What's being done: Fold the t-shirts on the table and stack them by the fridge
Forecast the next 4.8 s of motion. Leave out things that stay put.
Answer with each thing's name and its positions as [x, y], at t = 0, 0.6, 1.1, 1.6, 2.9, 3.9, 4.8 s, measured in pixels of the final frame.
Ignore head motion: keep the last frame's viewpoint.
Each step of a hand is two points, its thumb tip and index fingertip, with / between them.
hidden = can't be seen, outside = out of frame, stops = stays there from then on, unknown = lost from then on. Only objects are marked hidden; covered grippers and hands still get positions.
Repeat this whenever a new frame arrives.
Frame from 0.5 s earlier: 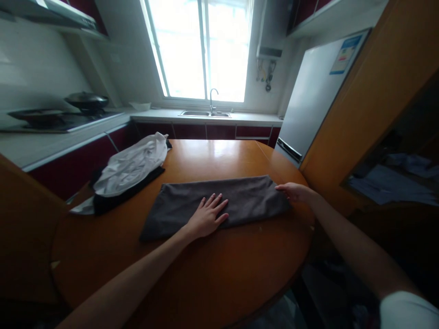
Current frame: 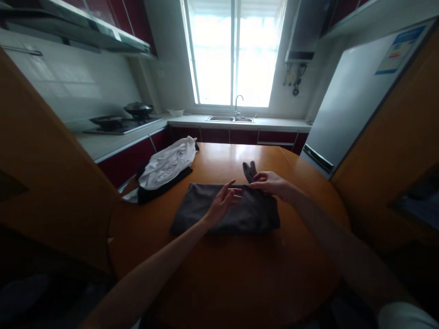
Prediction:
dark grey t-shirt: [230, 208] [226, 206] [213, 206] stops
left hand: [234, 191]/[236, 181] [227, 196]/[226, 179] [200, 199]/[202, 188] [192, 204]/[197, 188] [205, 193]/[205, 184] [189, 182]/[189, 187] [193, 200]/[185, 203]
right hand: [249, 186]/[251, 184] [252, 196]/[249, 192] [243, 230]/[227, 216] [244, 232]/[224, 219] [238, 230]/[225, 215] [209, 232]/[207, 212] [238, 203]/[244, 207]

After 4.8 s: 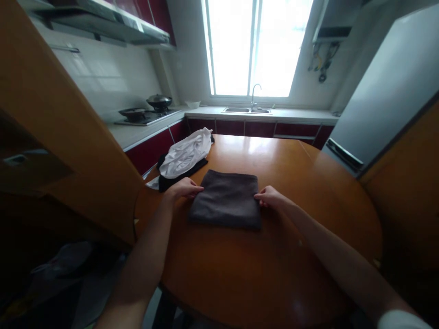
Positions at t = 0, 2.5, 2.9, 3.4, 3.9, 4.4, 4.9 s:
dark grey t-shirt: [228, 198] [329, 169] stops
left hand: [209, 191]/[200, 193] [300, 161]/[306, 157] [278, 163]/[284, 159] [238, 172]/[237, 166] [240, 177]/[237, 171] [233, 174]/[233, 170] [195, 167]/[195, 163]
right hand: [252, 197]/[258, 202] [308, 176]/[311, 165] [306, 175]/[307, 163] [267, 174]/[269, 165] [264, 180]/[265, 174] stops

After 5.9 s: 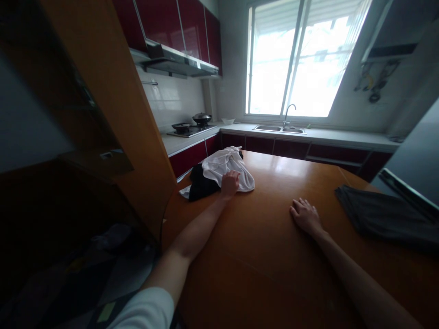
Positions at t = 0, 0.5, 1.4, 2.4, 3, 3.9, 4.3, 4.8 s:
white t-shirt: [228, 168] [233, 169] [236, 169] [273, 175] [274, 173] [273, 170] [280, 179] [285, 181]
left hand: [238, 177]/[241, 175] [221, 173]/[226, 170] [220, 180]/[224, 176] [222, 180]/[225, 176] [223, 180]/[225, 176] [224, 180]/[226, 176] [226, 179]/[225, 176] [220, 178]/[222, 175]
right hand: [291, 207]/[294, 201] [291, 207]/[293, 200] [230, 196]/[231, 189] [279, 190]/[278, 185] [271, 190]/[267, 191] [296, 172]/[297, 166] [315, 195]/[318, 187] [263, 187]/[263, 186]

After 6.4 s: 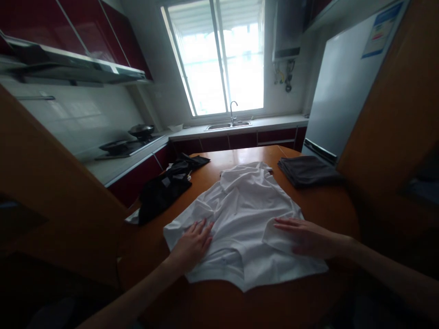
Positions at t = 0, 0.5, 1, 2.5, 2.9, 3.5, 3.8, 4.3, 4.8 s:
white t-shirt: [244, 219] [241, 225] [246, 214] [239, 205] [236, 202] [240, 205] [237, 207] [242, 226] [242, 228]
left hand: [210, 239]/[214, 225] [214, 187]/[214, 188] [233, 168]/[230, 165] [206, 178]/[206, 173] [196, 219]/[197, 206] [144, 221]/[141, 212] [193, 226]/[199, 217] [184, 235]/[192, 225] [199, 174]/[199, 174]

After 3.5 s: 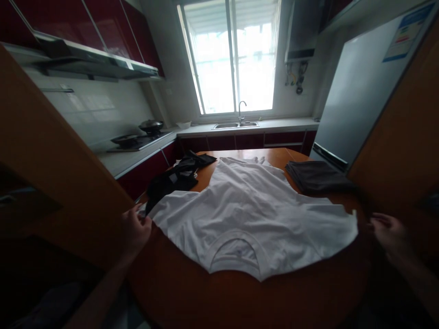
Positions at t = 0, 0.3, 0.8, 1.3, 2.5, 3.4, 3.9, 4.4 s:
white t-shirt: [246, 207] [244, 208] [248, 228] [246, 229] [242, 226] [243, 224] stops
left hand: [151, 214]/[149, 205] [198, 223]/[205, 215] [190, 232]/[197, 223] [206, 172]/[206, 172] [215, 164]/[210, 164] unknown
right hand: [371, 212]/[371, 205] [305, 233]/[295, 220] [300, 215]/[295, 213] [274, 177]/[276, 178] [260, 185]/[257, 184] [284, 143]/[279, 143] [277, 141]/[276, 138] [288, 147]/[291, 143]

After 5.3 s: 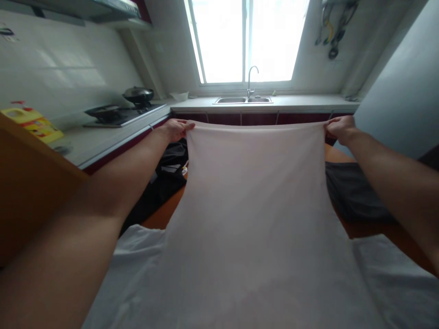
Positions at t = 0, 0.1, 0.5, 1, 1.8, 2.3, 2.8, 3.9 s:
white t-shirt: [257, 247] [256, 247] [253, 238] [252, 236] [247, 234] [248, 230] [248, 233] [254, 251]
left hand: [196, 124]/[192, 123] [197, 126]/[193, 124] [202, 133]/[200, 128] [211, 145]/[210, 138] [208, 147]/[207, 147] [210, 151]/[209, 145] [220, 151]/[218, 147] [210, 312]/[226, 277]

